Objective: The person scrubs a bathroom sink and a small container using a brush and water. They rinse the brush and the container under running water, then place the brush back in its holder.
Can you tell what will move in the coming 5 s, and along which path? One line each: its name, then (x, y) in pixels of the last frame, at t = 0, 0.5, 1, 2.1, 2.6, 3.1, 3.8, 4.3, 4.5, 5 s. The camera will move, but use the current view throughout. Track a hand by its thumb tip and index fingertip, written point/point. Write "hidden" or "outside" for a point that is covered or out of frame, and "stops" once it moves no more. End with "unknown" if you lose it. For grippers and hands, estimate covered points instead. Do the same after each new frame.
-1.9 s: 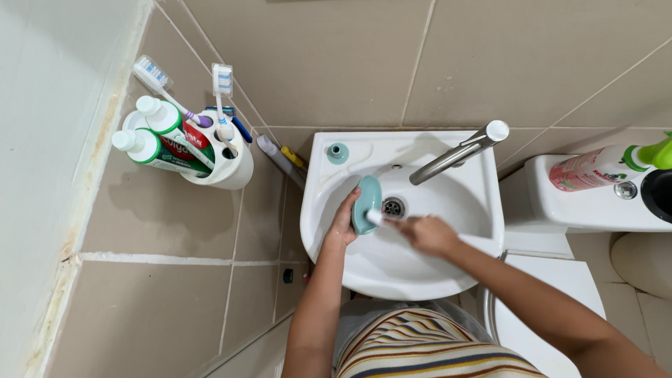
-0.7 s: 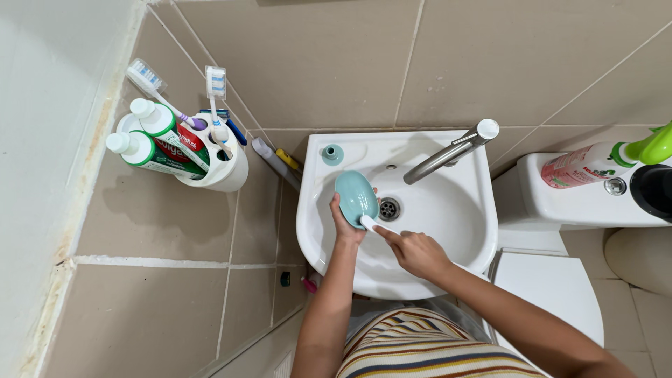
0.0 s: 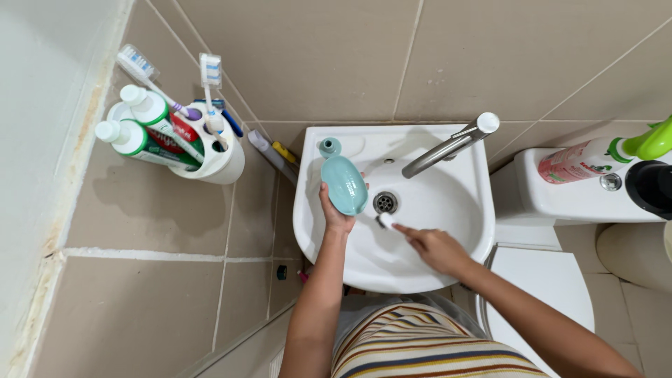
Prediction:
teal leaf-shaped soap dish: (344, 186) (357, 190) (362, 201) (358, 201) (358, 205) (368, 199) (362, 198) (351, 200) (347, 203) (358, 204)
white double-ended scrub brush with black bristles: (436, 249) (421, 229) (419, 213) (402, 220) (397, 232) (401, 229) (418, 245) (425, 245) (423, 248) (419, 243)
left hand: (322, 183)/(344, 167) (342, 186)/(351, 170) (343, 190)/(362, 185) (342, 194)/(343, 188) (325, 190)/(345, 197) (323, 187)/(356, 188) (340, 191)/(352, 187) (339, 198)/(346, 194) (336, 202)/(342, 197) (340, 205)/(348, 202)
right hand: (409, 239)/(394, 223) (392, 220)/(376, 202) (397, 203)/(385, 185) (393, 191)/(387, 189) (378, 215)/(359, 198) (376, 210)/(359, 194) (389, 233)/(376, 215) (411, 225)/(390, 205) (403, 227)/(386, 209) (404, 224)/(382, 206)

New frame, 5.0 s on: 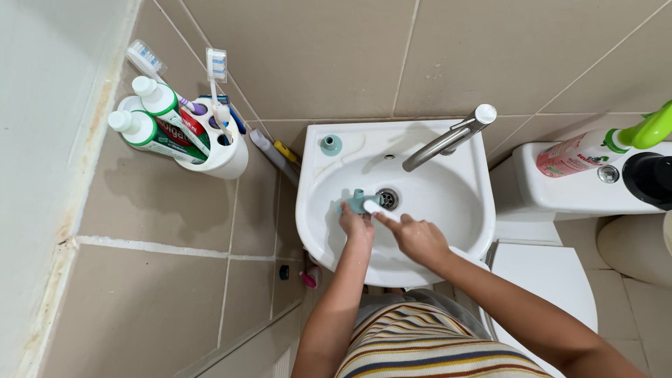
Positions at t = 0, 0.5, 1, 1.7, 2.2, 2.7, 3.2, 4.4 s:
teal leaf-shaped soap dish: (360, 203) (363, 198) (366, 198) (371, 202) (374, 201) (367, 202) (356, 191) (362, 193)
white double-ended scrub brush with black bristles: (421, 237) (427, 228) (437, 219) (437, 217) (405, 205) (409, 211) (416, 211) (440, 218)
left hand: (341, 203)/(350, 200) (345, 200)/(355, 197) (347, 201)/(354, 199) (349, 205)/(356, 202) (351, 198)/(364, 201) (354, 205)/(346, 198) (346, 196)/(338, 178) (340, 175)/(348, 173)
right hand: (406, 219)/(384, 202) (407, 211)/(391, 195) (416, 215)/(397, 195) (414, 209)/(399, 189) (389, 204)/(392, 197) (390, 192)/(395, 204) (390, 207)/(373, 190) (394, 215)/(381, 206)

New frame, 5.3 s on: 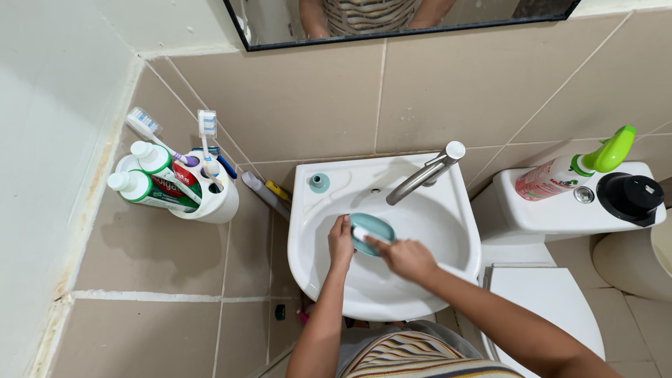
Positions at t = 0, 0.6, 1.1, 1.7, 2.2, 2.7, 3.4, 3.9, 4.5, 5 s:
teal leaf-shaped soap dish: (371, 233) (373, 245) (365, 242) (363, 240) (365, 242) (358, 231) (354, 229) (376, 227) (391, 228) (392, 235)
white double-ended scrub brush with black bristles: (411, 258) (407, 264) (407, 257) (406, 259) (409, 267) (410, 269) (430, 248) (463, 232) (459, 173) (462, 170)
left hand: (347, 216)/(355, 219) (349, 222)/(367, 221) (331, 213)/(365, 216) (336, 210)/(362, 215) (345, 213)/(362, 215) (338, 207)/(355, 205) (335, 216)/(340, 207) (370, 208)/(364, 213) (390, 212)/(393, 211) (401, 218)/(390, 217)
right hand: (381, 247)/(368, 231) (381, 251)/(366, 236) (382, 245)/(366, 228) (376, 248)/(361, 230) (380, 255)/(367, 238) (382, 258)/(369, 241) (411, 218)/(409, 224) (447, 213)/(462, 224) (438, 164)/(462, 158) (447, 173)/(461, 158)

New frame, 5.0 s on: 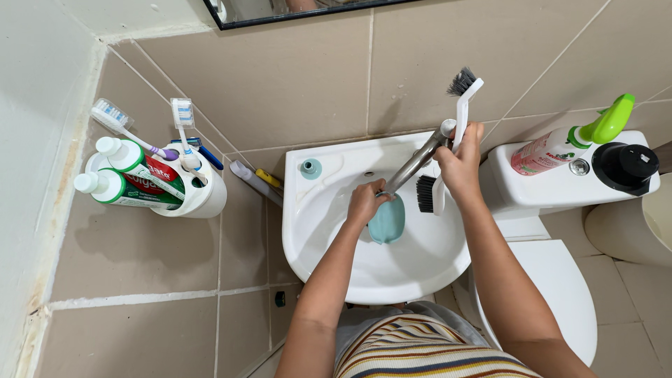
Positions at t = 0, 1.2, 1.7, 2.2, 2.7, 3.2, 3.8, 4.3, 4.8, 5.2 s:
teal leaf-shaped soap dish: (385, 217) (381, 220) (388, 213) (394, 207) (392, 210) (401, 208) (383, 210) (374, 202) (391, 206) (395, 201)
white double-ended scrub brush with black bristles: (455, 148) (419, 222) (407, 225) (413, 225) (412, 222) (404, 223) (398, 227) (401, 225) (409, 225) (415, 221)
left hand: (394, 200)/(382, 199) (391, 207)/(382, 202) (400, 198)/(396, 190) (384, 221)/(382, 199) (385, 219)/(381, 199) (398, 205)/(407, 194) (379, 190)/(379, 185) (381, 194)/(389, 195) (396, 200)/(400, 206) (380, 182)/(386, 186)
right hand: (440, 152)/(453, 135) (410, 210)/(422, 213) (400, 205)/(403, 212) (410, 203)/(413, 210) (406, 206)/(409, 210) (397, 215)/(396, 213) (401, 209)/(393, 211) (389, 217)/(390, 208) (409, 200)/(415, 194) (417, 200)/(415, 201)

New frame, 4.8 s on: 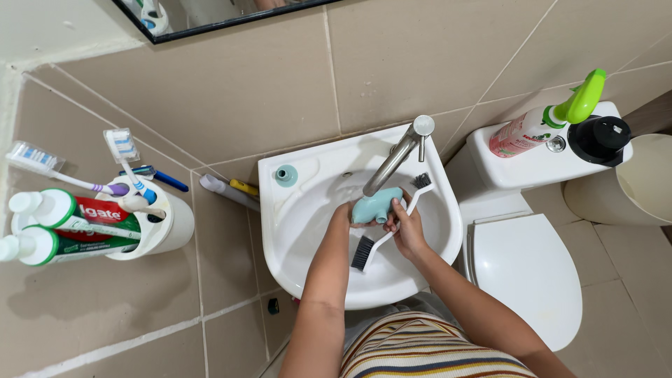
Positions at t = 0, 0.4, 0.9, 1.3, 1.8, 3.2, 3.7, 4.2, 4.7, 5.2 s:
teal leaf-shaped soap dish: (377, 206) (380, 200) (388, 200) (388, 202) (392, 201) (324, 230) (333, 233) (286, 192) (266, 175) (271, 175)
white double-ended scrub brush with black bristles: (396, 226) (402, 220) (404, 222) (409, 220) (413, 219) (371, 224) (386, 223) (383, 221) stops
left hand: (381, 198)/(386, 203) (363, 183)/(370, 185) (366, 195)/(371, 195) (361, 198)/(371, 198) (364, 209)/(373, 200) (327, 230)/(329, 227) (323, 232)/(331, 223) (286, 193)/(280, 184) (267, 178)/(266, 172) (267, 177)/(265, 173)
right hand: (394, 201)/(400, 192) (403, 199)/(400, 199) (407, 198)/(403, 204) (411, 199)/(411, 198) (415, 199)/(417, 194) (360, 181)/(356, 192) (365, 183)/(367, 199) (357, 186)/(364, 201) (350, 188)/(357, 205) (351, 186)/(358, 204)

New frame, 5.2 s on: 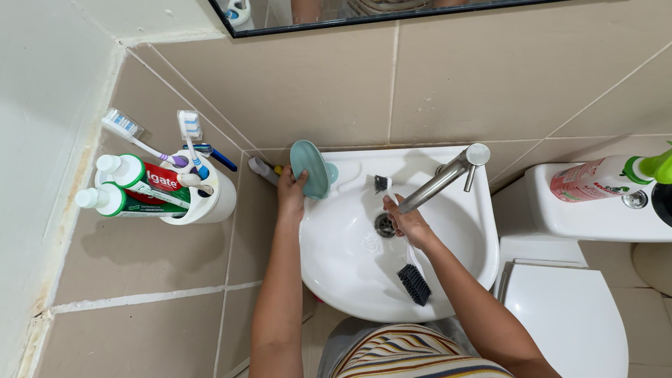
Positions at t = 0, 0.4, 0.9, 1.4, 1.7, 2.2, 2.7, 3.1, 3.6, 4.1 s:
white double-ended scrub brush with black bristles: (404, 234) (402, 235) (406, 234) (419, 223) (402, 225) (372, 220) (379, 230) (382, 219) (380, 217) (383, 212)
left hand: (305, 170)/(305, 165) (310, 169)/(302, 162) (308, 174)/(290, 164) (401, 189)/(407, 199) (389, 208)/(401, 206) (379, 198)/(382, 209) (382, 214)/(387, 232) (388, 200)/(391, 225) (379, 186)/(389, 213) (381, 184)/(404, 188)
right hand: (384, 195)/(388, 213) (382, 195)/(386, 212) (390, 192)/(393, 208) (415, 195)/(409, 200) (400, 200)/(396, 197) (410, 212)/(416, 199) (410, 205)/(408, 205) (410, 213)/(418, 189) (473, 183)/(489, 140) (460, 173)/(455, 147)

